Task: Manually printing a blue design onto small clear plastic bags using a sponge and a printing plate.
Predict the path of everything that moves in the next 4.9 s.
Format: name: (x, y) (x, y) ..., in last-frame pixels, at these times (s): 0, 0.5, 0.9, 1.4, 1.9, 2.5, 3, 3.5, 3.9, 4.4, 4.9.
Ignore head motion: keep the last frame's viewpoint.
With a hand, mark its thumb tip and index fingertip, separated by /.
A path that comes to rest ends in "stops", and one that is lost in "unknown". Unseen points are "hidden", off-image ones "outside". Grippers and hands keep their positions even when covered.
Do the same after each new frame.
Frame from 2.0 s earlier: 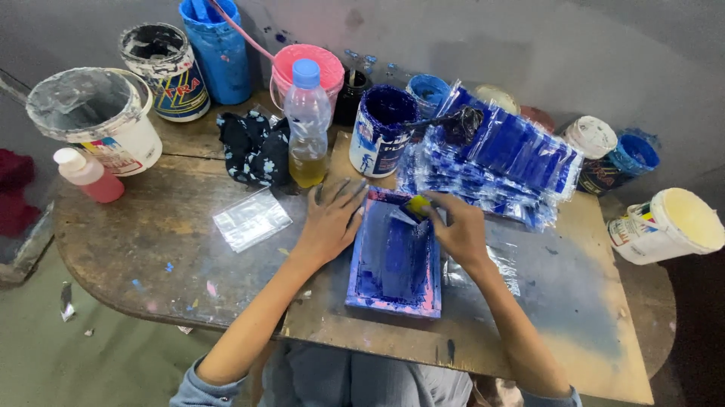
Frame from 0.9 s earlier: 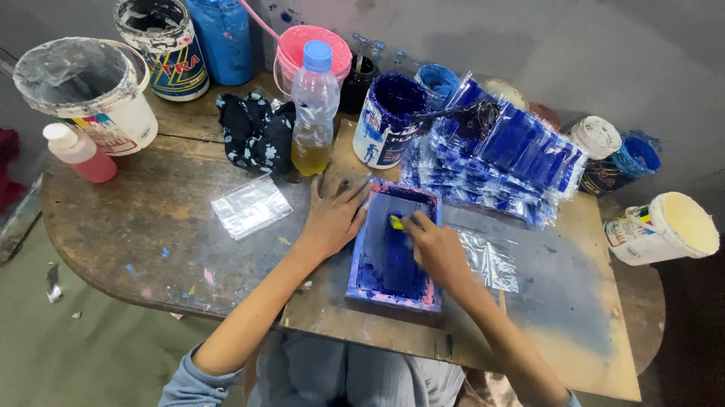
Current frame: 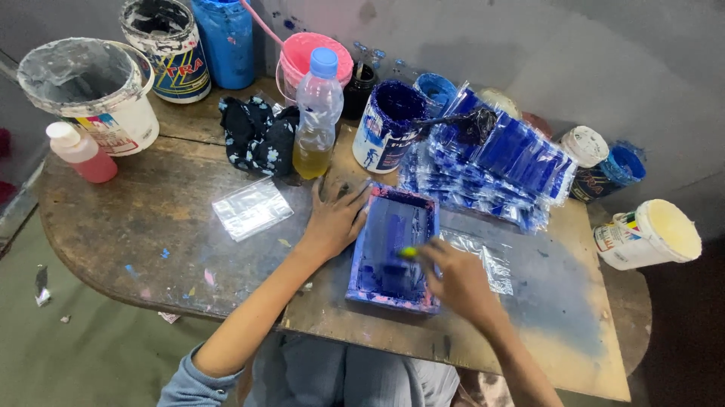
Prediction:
yellow sponge squeegee: (408, 253) (405, 209) (401, 243) (391, 233) (383, 201) (386, 272) (453, 229) (455, 219) (474, 206) stops
left hand: (363, 210)/(372, 189) (364, 210)/(373, 187) (365, 211)/(373, 188) (365, 210)/(373, 188) (365, 208)/(373, 186) (366, 212)/(371, 187) (365, 205)/(370, 182) (379, 215)/(361, 198) (374, 213)/(360, 194) stops
right hand: (421, 260)/(410, 254) (421, 221)/(416, 216) (413, 264)/(411, 254) (407, 242)/(408, 234) (401, 217)/(398, 213) (410, 289)/(395, 272) (438, 219)/(441, 201) (439, 211)/(443, 201) (459, 207)/(452, 199) (442, 222)/(452, 204) (449, 217)/(449, 205)

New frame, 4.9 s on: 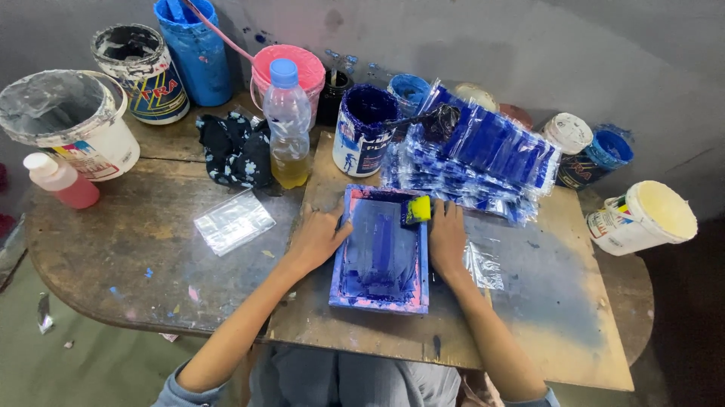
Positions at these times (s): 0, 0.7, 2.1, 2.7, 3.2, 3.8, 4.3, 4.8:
yellow sponge squeegee: (417, 210) (417, 210) (417, 210) (417, 210) (453, 217) (445, 212) (429, 225) (421, 259)
blue-inked screen printing frame: (381, 249) (375, 233) (392, 249) (392, 254) (391, 255) (392, 257) (400, 260) (397, 261)
left hand: (351, 219)/(343, 204) (343, 211)/(334, 200) (373, 217)/(350, 230) (368, 224)/(357, 209) (368, 224)/(358, 215) (373, 226)/(367, 196) (388, 317)/(370, 252) (385, 317)/(363, 251)
right hand: (433, 217)/(433, 205) (434, 215)/(430, 207) (449, 198)/(437, 205) (441, 202)/(438, 205) (435, 208)/(437, 209) (430, 212)/(435, 203) (411, 211)/(411, 205) (410, 222)/(400, 217)

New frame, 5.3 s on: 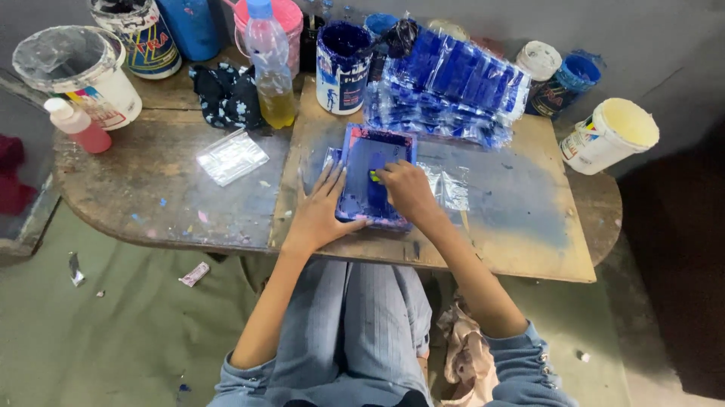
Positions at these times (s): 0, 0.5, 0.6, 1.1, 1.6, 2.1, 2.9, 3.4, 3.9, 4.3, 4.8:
yellow sponge squeegee: (375, 175) (373, 195) (373, 198) (392, 181) (382, 201) (383, 194) (384, 157) (385, 135) (406, 145) stops
clear plastic bag with blue print: (444, 187) (444, 187) (444, 187) (444, 187) (444, 187) (444, 187) (444, 187) (444, 187) (444, 187) (329, 172) (330, 172)
left hand: (369, 223)/(345, 171) (370, 222)/(346, 172) (370, 222)/(346, 172) (368, 225)/(346, 172) (370, 224)/(346, 172) (370, 225)/(347, 174) (370, 223)/(348, 173) (370, 226)/(347, 173) (325, 145)/(315, 148) (329, 146)/(321, 151) (329, 149)/(324, 154)
right hand: (388, 179)/(379, 177) (383, 197)/(376, 194) (382, 200)/(376, 198) (397, 177)/(394, 169) (385, 197)/(381, 189) (381, 197)/(382, 185) (380, 160)/(383, 149) (382, 135)/(385, 127) (409, 141)/(415, 132) (406, 147)/(417, 137) (408, 161)/(415, 136)

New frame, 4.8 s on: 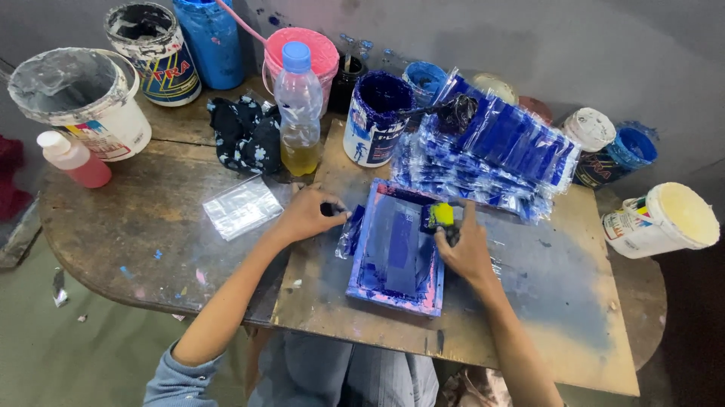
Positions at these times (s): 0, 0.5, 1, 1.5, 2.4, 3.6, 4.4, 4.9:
right hand: (438, 231)/(449, 203) (435, 233)/(446, 215) stops

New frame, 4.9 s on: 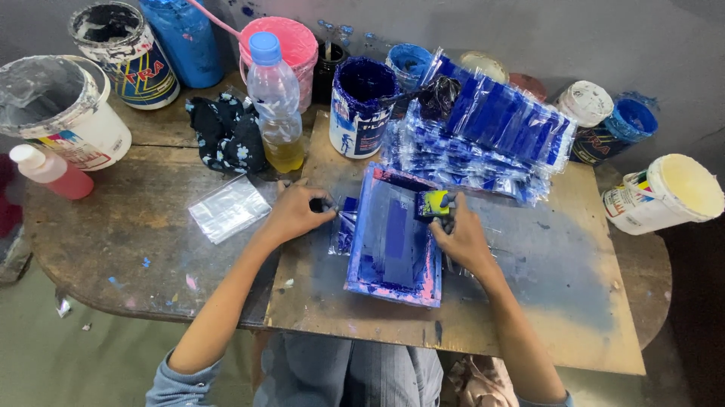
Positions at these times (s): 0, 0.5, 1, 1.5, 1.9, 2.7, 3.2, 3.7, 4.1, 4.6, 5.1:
yellow sponge squeegee: (433, 205) (433, 204) (452, 196) (482, 187) (430, 204) (423, 210) stops
blue-inked screen printing frame: (394, 235) (395, 233) (416, 229) (440, 218) (397, 241) (390, 250) stops
clear plastic bag with blue print: (343, 226) (343, 225) (347, 230) (343, 237) (325, 236) stops
left hand: (337, 207)/(331, 208) (337, 207)/(330, 208) (332, 206)/(321, 211) (314, 207)/(299, 225) (319, 206)/(304, 218) (315, 197)/(308, 204) (317, 187)/(314, 184) (320, 188)/(315, 188) (319, 189)/(314, 187) (318, 189)/(314, 188) (327, 200)/(321, 186)
right hand: (432, 226)/(440, 209) (434, 224)/(441, 208) (451, 213)/(460, 196) (479, 203)/(491, 185) (432, 224)/(439, 207) (422, 229)/(429, 214) (424, 232)/(430, 215) (422, 232)/(431, 214) (423, 233)/(431, 216) (421, 233)/(430, 215) (418, 226)/(438, 211)

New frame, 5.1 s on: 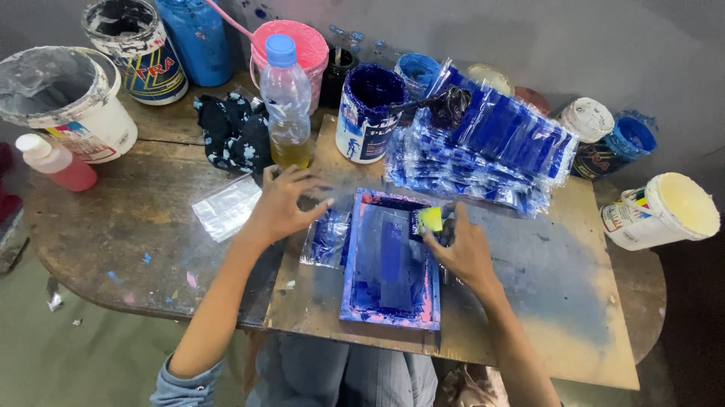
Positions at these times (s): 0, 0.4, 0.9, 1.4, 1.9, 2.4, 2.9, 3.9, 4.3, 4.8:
yellow sponge squeegee: (427, 220) (426, 217) (405, 205) (399, 207) (396, 221) (392, 247) (391, 269) (399, 276) (400, 274) (397, 243)
left hand: (332, 204)/(326, 189) (351, 238)/(357, 190) (357, 252)/(361, 196) stops
right hand: (421, 233)/(441, 219) (431, 215)/(444, 200) (413, 208)/(408, 198) (410, 212)/(407, 207) (410, 228)/(401, 223) (410, 257)/(399, 249) (413, 281)/(400, 272) (409, 275)/(401, 265) (404, 275)/(403, 262) (398, 246)/(401, 236)

